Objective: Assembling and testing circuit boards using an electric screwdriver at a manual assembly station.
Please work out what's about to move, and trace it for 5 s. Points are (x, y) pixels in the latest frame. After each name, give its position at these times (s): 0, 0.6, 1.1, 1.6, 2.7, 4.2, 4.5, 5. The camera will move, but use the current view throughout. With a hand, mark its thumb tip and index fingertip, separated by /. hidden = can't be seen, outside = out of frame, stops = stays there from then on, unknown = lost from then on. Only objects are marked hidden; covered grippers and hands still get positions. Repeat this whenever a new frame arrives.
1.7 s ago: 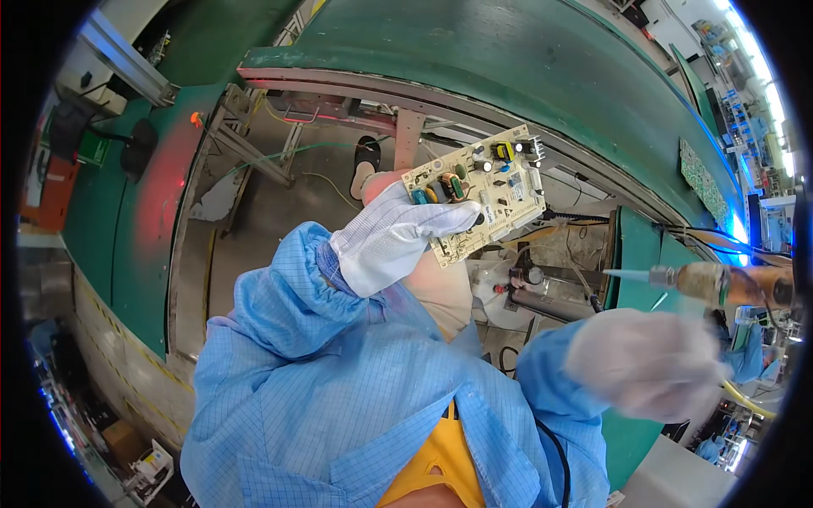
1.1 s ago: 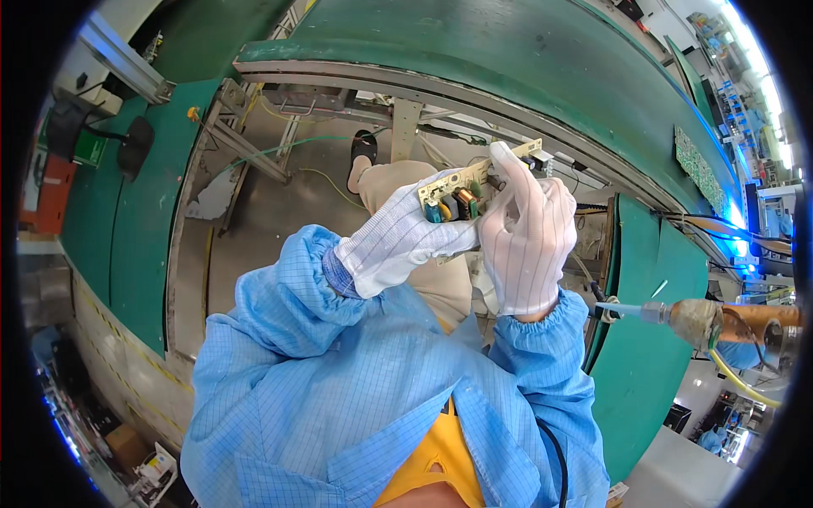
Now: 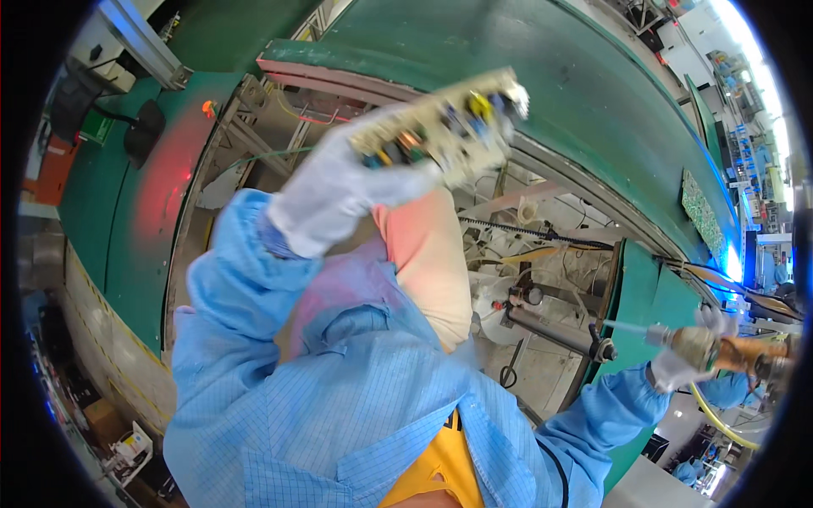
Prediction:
cream and green circuit board: (438, 133) (211, 19) (199, 21) (182, 26) stops
cream and green circuit board: (694, 199) (694, 199) (694, 198) (662, 143) (299, 110) (159, 139) (273, 126) (518, 214)
orange glue dispenser with blue nozzle: (696, 347) (696, 347) (696, 347) (696, 347) (703, 314) (708, 276) (705, 266) (706, 273)
left hand: (433, 174)/(440, 127) (213, 30)/(199, 19) (241, 1)/outside (552, 116)/(577, 65) (291, 142)/(313, 120) (137, 162)/(148, 137) (269, 147)/(294, 113) (509, 224)/(514, 177)
right hand: (711, 324)/(722, 313) (685, 230)/(698, 212) (688, 232)/(697, 210) (650, 166)/(658, 158) (740, 280)/(753, 232) (733, 235)/(731, 173) (748, 219)/(718, 148) (746, 216)/(712, 143)

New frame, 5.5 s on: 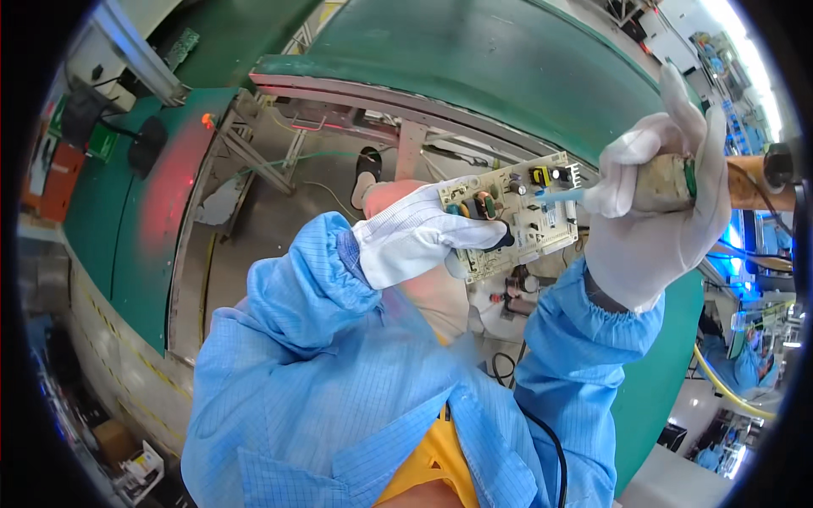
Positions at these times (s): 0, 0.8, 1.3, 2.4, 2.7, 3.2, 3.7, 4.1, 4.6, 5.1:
cream and green circuit board: (511, 216) (519, 245) (507, 240) (506, 251) (504, 246) (500, 248) (482, 229) (480, 234) (388, 92) (233, 30)
orange glue dispenser with blue nozzle: (664, 183) (671, 198) (681, 201) (674, 195) (672, 195) (673, 197) (673, 205) (669, 208) (685, 230) (687, 322)
left hand: (502, 234)/(514, 207) (516, 266)/(523, 235) (500, 259)/(512, 225) (491, 256)/(502, 239) (484, 243)/(494, 231) (480, 241)/(491, 230) (432, 259)/(463, 216) (436, 272)/(463, 215) (386, 109)/(402, 97) (221, 53)/(212, 34)
right hand: (716, 141)/(648, 64) (723, 164)/(676, 89) (742, 162)/(657, 88) (728, 178)/(685, 107) (718, 172)/(673, 102) (724, 160)/(675, 95) (719, 174)/(671, 119) (694, 167)/(679, 117) (735, 187)/(700, 131) (682, 182)/(678, 191)

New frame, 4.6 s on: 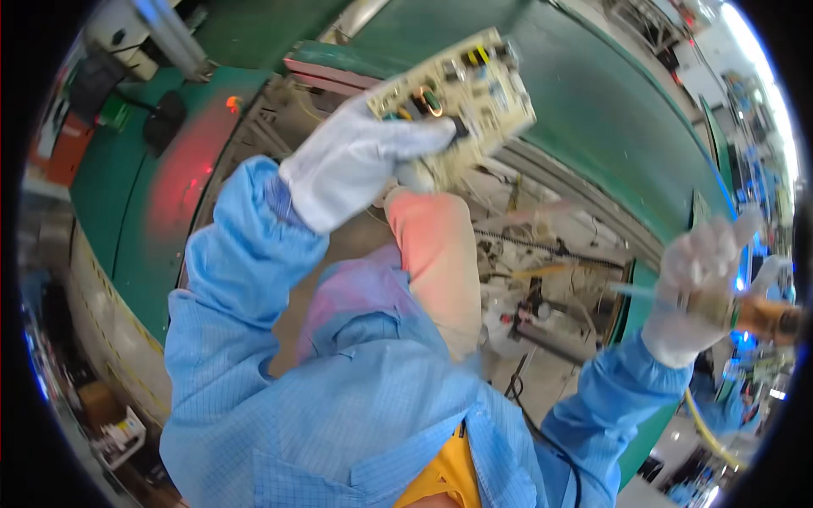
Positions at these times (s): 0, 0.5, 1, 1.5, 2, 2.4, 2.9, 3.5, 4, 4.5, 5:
cream and green circuit board: (451, 112) (267, 6) (248, 11) (224, 19) stops
cream and green circuit board: hidden (705, 226) (694, 221) (630, 138) (510, 59) (291, 102) (163, 154) (146, 141) (250, 116) (517, 181) (559, 229)
orange glue dispenser with blue nozzle: (711, 307) (694, 394) (694, 394) (694, 394) (694, 394) (684, 405) (706, 340) (706, 328) (712, 327) (715, 300) (723, 270)
left hand: (444, 130)/(458, 114) (252, 29)/(244, 8) (291, 3)/outside (609, 163)/(617, 118) (521, 68)/(519, 62) (263, 108)/(303, 87) (150, 168)/(166, 146) (127, 155)/(135, 138) (229, 138)/(253, 104) (513, 191)/(532, 166) (553, 247)/(570, 214)
right hand: (761, 273)/(745, 215) (704, 230)/(698, 237) (704, 241)/(702, 247) (646, 161)/(653, 148) (766, 267)/(730, 202) (745, 416)/(759, 298) (756, 293)/(746, 233) (757, 286)/(742, 224) (762, 285)/(749, 209) (765, 253)/(735, 177) (765, 239)/(731, 162)

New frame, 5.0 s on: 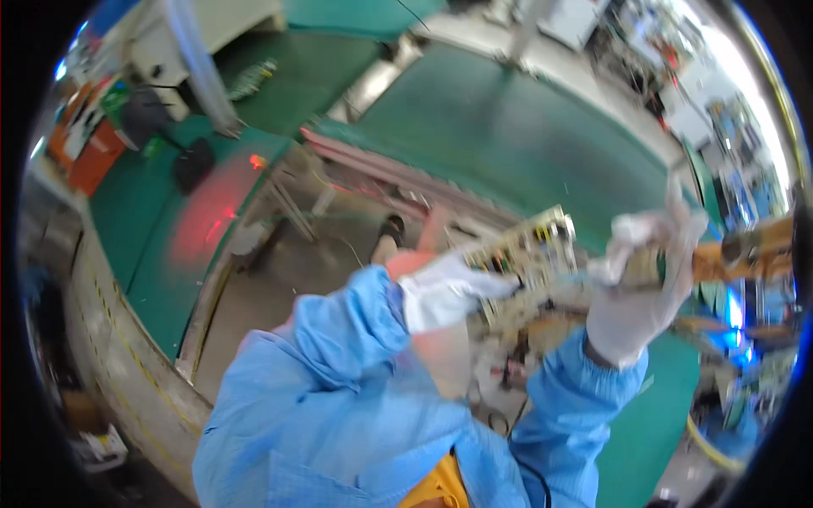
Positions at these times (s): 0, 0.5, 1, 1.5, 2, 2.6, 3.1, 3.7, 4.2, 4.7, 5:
cream and green circuit board: (521, 268) (527, 300) (532, 311) (518, 306) (516, 317) (511, 310) (507, 315) (501, 299) (494, 301) (486, 284) (412, 153)
orange glue dispenser with blue nozzle: (645, 265) (658, 265) (659, 273) (666, 271) (655, 264) (664, 270) (659, 272) (662, 284) (658, 284) (674, 291) (666, 347)
left hand: (514, 282)/(532, 256) (523, 320)/(529, 284) (523, 334)/(533, 296) (499, 337)/(522, 292) (513, 323)/(522, 301) (492, 339)/(515, 304) (496, 305)/(513, 291) (465, 312)/(498, 297) (462, 337)/(486, 285) (451, 297)/(478, 275) (415, 148)/(429, 135)
right hand: (697, 232)/(662, 180) (689, 241)/(662, 182) (689, 244)/(655, 184) (675, 238)/(661, 190) (698, 237)/(656, 188) (675, 244)/(665, 202) (659, 238)/(679, 216) (674, 256)/(671, 215) (649, 251)/(674, 221) (727, 321)/(699, 231) (703, 254)/(666, 231)

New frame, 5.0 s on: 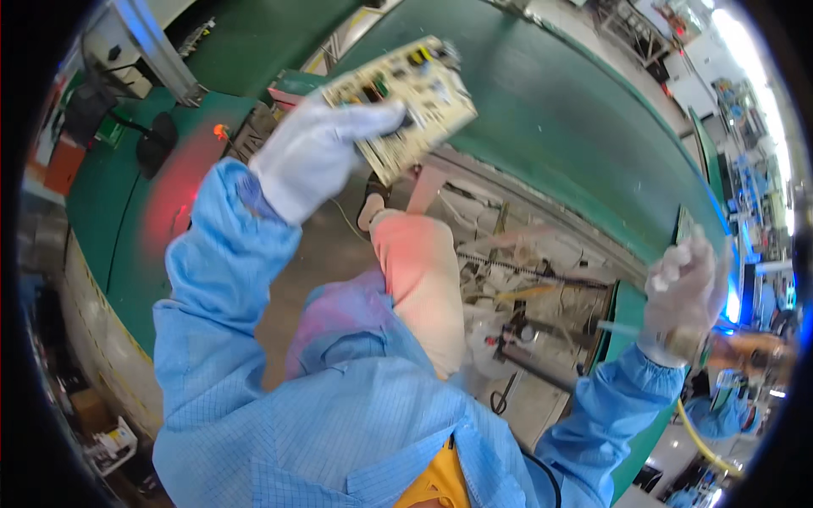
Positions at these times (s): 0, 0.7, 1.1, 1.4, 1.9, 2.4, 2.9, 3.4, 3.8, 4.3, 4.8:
cream and green circuit board: (400, 108) (233, 35) stops
cream and green circuit board: (685, 226) (685, 226) (688, 220) (647, 172) (571, 111) (260, 121) (180, 146) (167, 141) (192, 138) (410, 177) (501, 308)
orange glue dispenser with blue nozzle: (687, 344) (687, 344) (687, 344) (687, 344) (687, 344) (687, 344) (683, 349) (685, 357) (680, 345) (682, 326) (678, 314)
left hand: (402, 103)/(422, 87) (260, 40)/(242, 20) (389, 31)/outside (582, 167)/(591, 118) (561, 121)/(554, 106) (217, 148)/(236, 117) (143, 184)/(153, 157) (124, 178)/(125, 158) (147, 162)/(159, 134) (413, 172)/(436, 158) (501, 266)/(514, 240)
right hand: (731, 264)/(694, 227) (698, 262)/(705, 268) (686, 235)/(692, 240) (650, 184)/(660, 177) (669, 171)/(645, 161) (737, 351)/(743, 304) (736, 342)/(732, 266) (733, 347)/(736, 269) (727, 326)/(737, 259) (717, 289)/(731, 222) (735, 287)/(719, 197)

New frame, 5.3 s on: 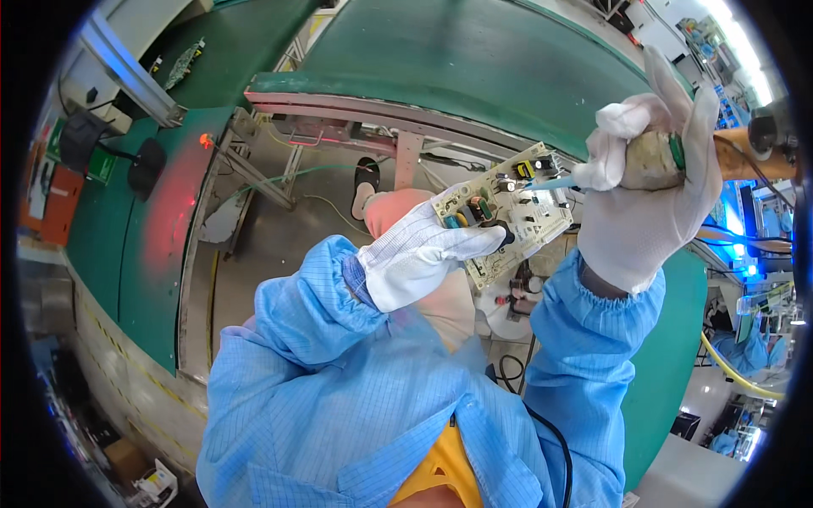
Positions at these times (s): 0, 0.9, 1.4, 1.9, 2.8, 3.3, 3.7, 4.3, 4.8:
cream and green circuit board: (503, 215) (515, 237) (500, 236) (497, 238) (493, 240) (483, 227) (482, 228) (449, 195) (220, 43)
orange glue dispenser with blue nozzle: (653, 160) (662, 174) (661, 164) (652, 165) (660, 172) (669, 189) (668, 192) (687, 202) (696, 314)
left hand: (503, 239)/(508, 198) (509, 266)/(512, 226) (489, 277)/(504, 225) unknown
right hand: (711, 113)/(637, 51) (699, 122)/(624, 57) (706, 127)/(640, 80) (700, 130)/(630, 75) (711, 153)/(657, 97) (720, 173)/(658, 116) (716, 175)/(661, 130) (758, 227)/(704, 122) (667, 136)/(662, 141)

